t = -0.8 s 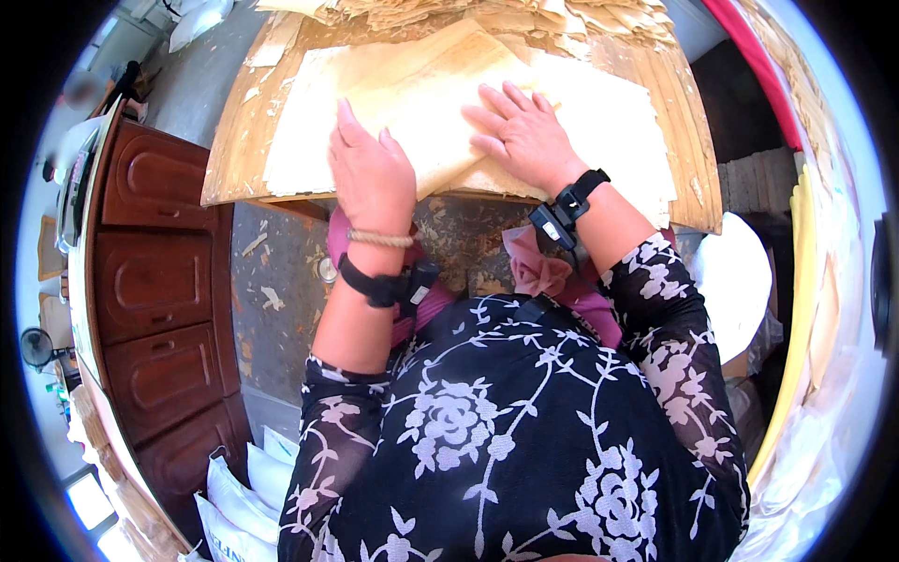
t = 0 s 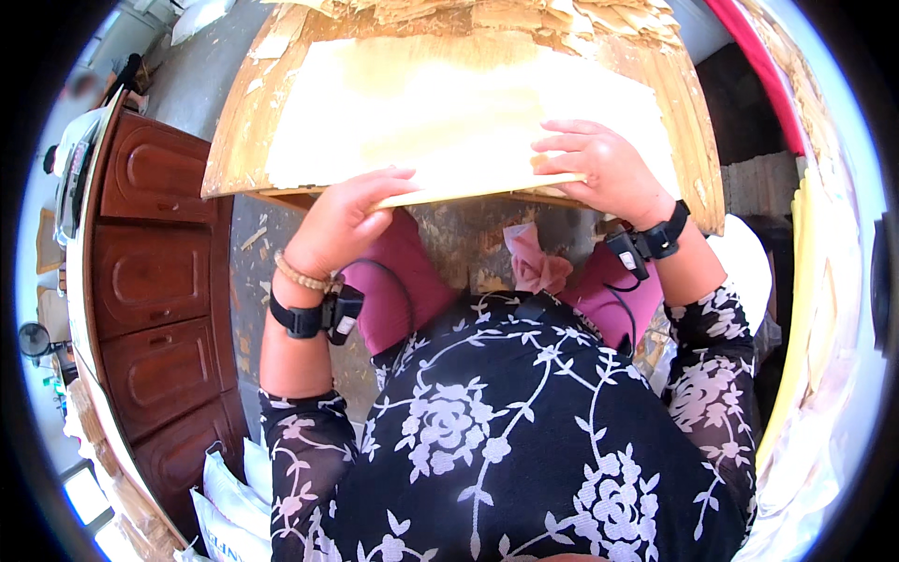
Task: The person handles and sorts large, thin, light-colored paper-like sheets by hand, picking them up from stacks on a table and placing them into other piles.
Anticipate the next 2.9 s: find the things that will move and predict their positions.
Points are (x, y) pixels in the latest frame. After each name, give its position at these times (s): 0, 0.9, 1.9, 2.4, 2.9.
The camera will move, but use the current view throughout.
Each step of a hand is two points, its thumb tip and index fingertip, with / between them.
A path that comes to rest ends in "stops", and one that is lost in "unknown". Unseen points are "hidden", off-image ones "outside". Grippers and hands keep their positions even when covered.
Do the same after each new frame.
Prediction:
folded thin beige sheet: (452, 129) (467, 113) outside outside hidden
large flat cream sheet: (323, 119) (323, 119) (323, 119) (323, 119) (531, 99)
left hand: (387, 205)/(412, 181) (484, 172)/(464, 114) outside (476, 8)/outside (580, 147)/(579, 146)
right hand: (566, 175)/(545, 166) (528, 102)/(541, 97) (677, 160)/(686, 142) (676, 152)/(686, 134) (695, 147)/(693, 140)

